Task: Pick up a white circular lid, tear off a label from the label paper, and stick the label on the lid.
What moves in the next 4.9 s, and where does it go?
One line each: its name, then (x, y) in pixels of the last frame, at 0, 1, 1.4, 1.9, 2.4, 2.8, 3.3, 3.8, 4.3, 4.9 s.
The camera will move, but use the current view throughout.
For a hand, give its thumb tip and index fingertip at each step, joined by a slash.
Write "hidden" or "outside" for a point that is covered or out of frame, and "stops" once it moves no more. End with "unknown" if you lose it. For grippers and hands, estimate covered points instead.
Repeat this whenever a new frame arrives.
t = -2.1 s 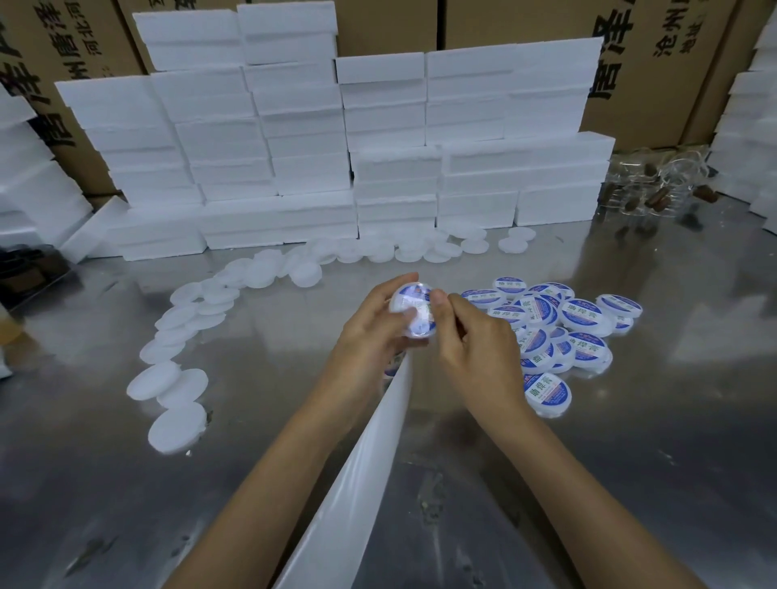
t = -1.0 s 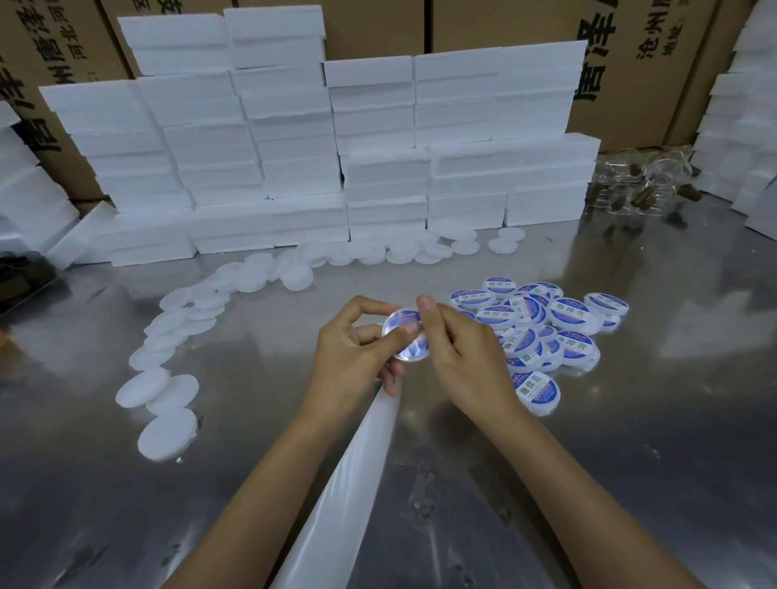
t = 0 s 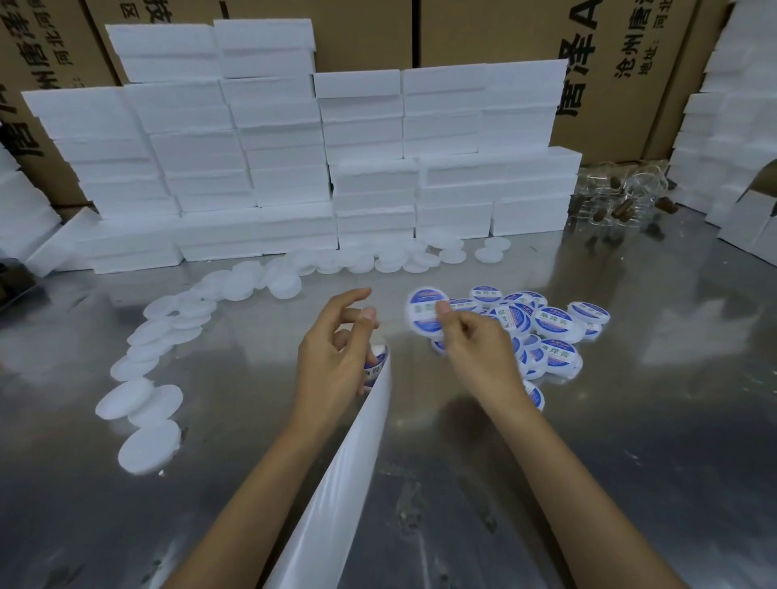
white round lid: (284, 285) (286, 286) (289, 275) (298, 291) (317, 319) (343, 329) (348, 330) (334, 316) (385, 310) (395, 316)
label roll with trailing backing paper: (376, 363) (376, 363) (376, 363) (376, 363) (376, 363) (346, 368) (345, 372) (337, 376) stops
round blue and white label: hidden hidden hidden hidden hidden (370, 375) (372, 380) (393, 383) (398, 324) (405, 325)
left hand: (365, 309)/(371, 293) (291, 301)/(277, 285) (290, 285)/(289, 288) (276, 291)/(283, 286) (326, 327)/(336, 317) (368, 346)/(362, 333) (373, 357)/(370, 339) (347, 332)/(357, 317) (373, 327)/(385, 288) (381, 333)/(395, 296)
right hand: (441, 303)/(455, 349) (394, 330)/(409, 352) (396, 331)/(414, 358) (393, 336)/(397, 351) (376, 366)/(369, 332) (366, 375)/(373, 359) (365, 380)/(386, 375) (393, 384)/(404, 379) (393, 321)/(410, 330) (396, 319)/(419, 327)

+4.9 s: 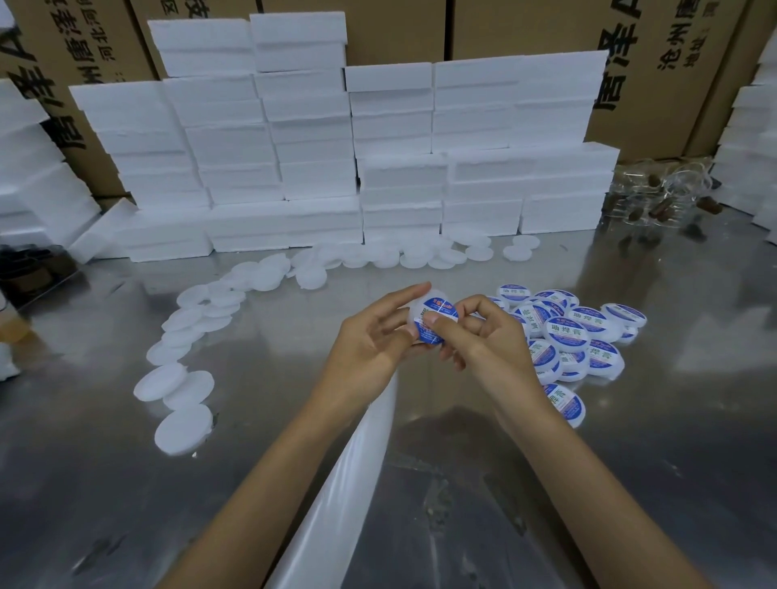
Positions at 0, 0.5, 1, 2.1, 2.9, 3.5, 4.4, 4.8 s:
white round lid: (429, 311) (419, 318) (429, 319) (431, 334) (430, 329) hidden hidden hidden
left hand: (411, 328)/(426, 291) (416, 322)/(417, 290) (401, 309)/(419, 295) (423, 338)/(430, 308) (405, 308)/(404, 305) (324, 310)/(337, 299) (321, 276)/(295, 269) (311, 282)/(295, 274)
right hand: (427, 314)/(449, 323) (420, 319)/(443, 329) (408, 331)/(460, 338) (448, 307)/(463, 351) (450, 310)/(453, 341) (493, 304)/(507, 333) (421, 310)/(423, 339) (417, 316)/(418, 340)

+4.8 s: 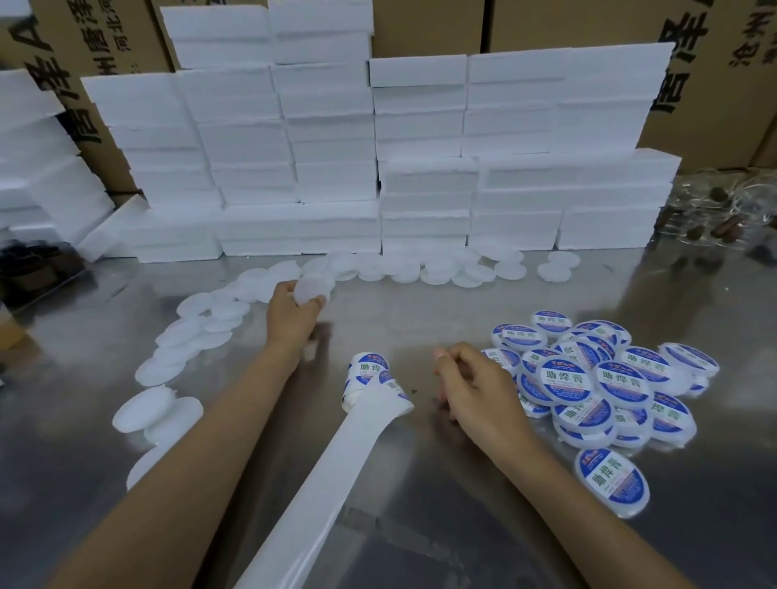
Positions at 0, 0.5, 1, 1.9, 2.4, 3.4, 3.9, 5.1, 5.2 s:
white round lid: (312, 290) (333, 322) (359, 329) (364, 335) (421, 353) (437, 363) (450, 369) (441, 395) (430, 388)
label roll with trailing backing paper: (367, 380) (379, 377) (399, 375) (400, 385) (406, 403) stops
round blue and white label: hidden hidden (414, 389) (465, 424) (453, 352) (432, 351) (445, 357) (437, 380) (427, 374)
left hand: (320, 298)/(304, 287) (341, 326)/(337, 313) (396, 362)/(371, 319) (411, 363)/(374, 320) (402, 329)/(449, 338) (407, 337)/(449, 330) (422, 346)/(447, 322) (446, 383)/(430, 350) (433, 369)/(414, 348)
right hand: (438, 350)/(438, 378) (386, 395)/(401, 382) (409, 402)/(417, 369) (455, 430)/(476, 427) (446, 347)/(465, 356) (428, 360)/(486, 338) (472, 338)/(474, 368) (453, 357)/(479, 396) (445, 361)/(469, 397)

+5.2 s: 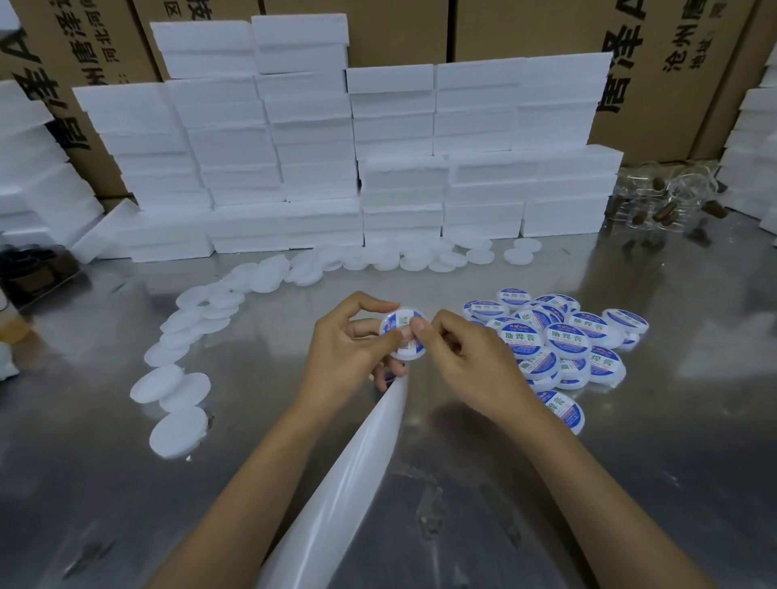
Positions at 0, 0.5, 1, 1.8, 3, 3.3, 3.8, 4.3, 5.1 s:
white round lid: (404, 334) (499, 318) hidden hidden hidden hidden hidden hidden hidden
white round lid: (307, 276) (307, 276) (307, 276) (325, 269) (345, 346) (341, 343) (350, 315) (389, 307) (402, 313)
round blue and white label: (404, 334) (499, 318) hidden hidden hidden hidden hidden hidden hidden
round blue and white label: hidden hidden hidden hidden (389, 373) (398, 378) (411, 339) (411, 320) (409, 321)
left hand: (409, 329)/(393, 313) (346, 309)/(366, 290) (296, 303)/(298, 287) (306, 272)/(309, 273) (393, 347)/(390, 337) (384, 341)/(379, 333) (346, 322)/(360, 291) (391, 314)/(392, 283) (394, 323)/(402, 292)
right hand: (418, 321)/(440, 352) (503, 298)/(523, 332) (430, 324)/(446, 339) (420, 328)/(423, 338) (378, 379)/(406, 372) (393, 387)/(417, 384) (404, 340)/(423, 343) (404, 313)/(430, 326) (401, 313)/(429, 326)

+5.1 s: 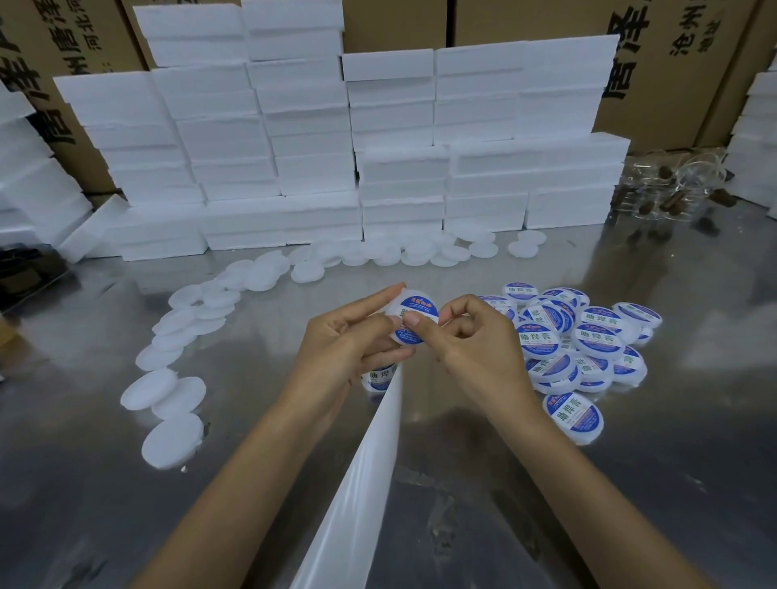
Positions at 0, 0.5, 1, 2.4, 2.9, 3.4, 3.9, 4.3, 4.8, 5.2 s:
white round lid: (412, 313) (421, 319) (396, 322) hidden hidden hidden hidden hidden hidden hidden
white round lid: (307, 272) (307, 272) (307, 272) (307, 272) (307, 272) (316, 265) (320, 275) (329, 335) (338, 342) (348, 335)
round blue and white label: (415, 319) (421, 319) (396, 322) hidden hidden hidden hidden hidden hidden hidden
left hand: (399, 323)/(407, 290) (399, 322)/(412, 293) (391, 313)/(392, 297) (326, 307)/(346, 288) (290, 287)/(293, 274) (318, 271)/(295, 260) (314, 282)/(323, 250) (334, 337)/(366, 320) (383, 339)/(373, 337) (383, 337)/(376, 333)
right hand: (407, 311)/(436, 325) (422, 307)/(456, 342) (389, 344)/(433, 351) (538, 302)/(555, 336) (420, 318)/(423, 346) (429, 318)/(426, 343) (418, 328)/(411, 337) (405, 358)/(390, 319) (388, 375)/(389, 354) (391, 374)/(404, 362)

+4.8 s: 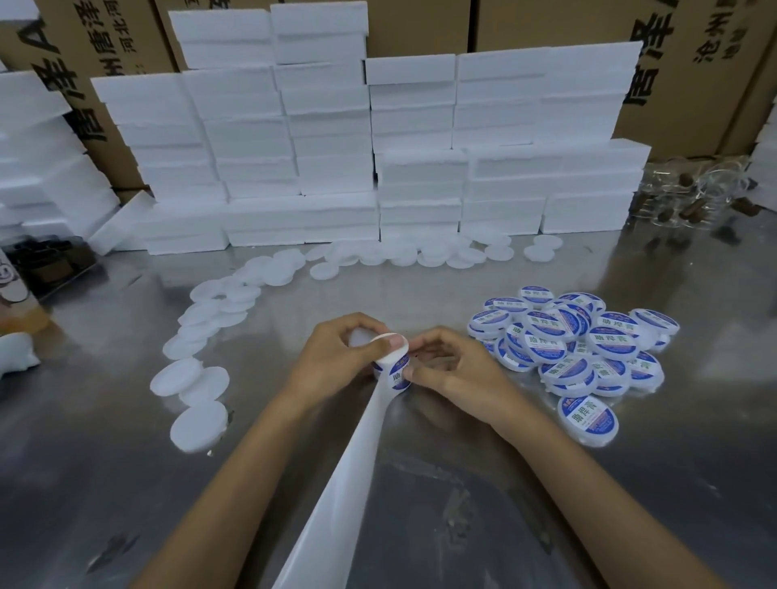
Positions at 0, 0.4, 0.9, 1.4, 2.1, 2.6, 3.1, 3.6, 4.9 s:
white round lid: (362, 336) (370, 330) (374, 331) (369, 314) (418, 298) (434, 303) (434, 308) (445, 311) (424, 331)
label roll with trailing backing paper: (391, 361) (399, 360) (402, 359) (425, 375) stops
round blue and white label: (401, 372) (409, 368) (429, 365) (486, 323) (435, 306) (436, 311) (428, 311) (435, 313) (417, 330)
left hand: (402, 336)/(391, 335) (401, 334)/(394, 330) (402, 333)/(396, 330) (370, 316)/(396, 290) (399, 302)/(422, 264) (410, 307)/(435, 273) (415, 314)/(434, 279) (428, 314)/(441, 283) (420, 318)/(406, 309)
right hand: (406, 371)/(406, 351) (408, 371)/(421, 359) (426, 362)/(446, 368) (482, 321)/(502, 329) (434, 306)/(444, 316) (434, 310)/(445, 320) (427, 308)/(463, 309) (450, 299)/(467, 335) (439, 318)/(448, 338)

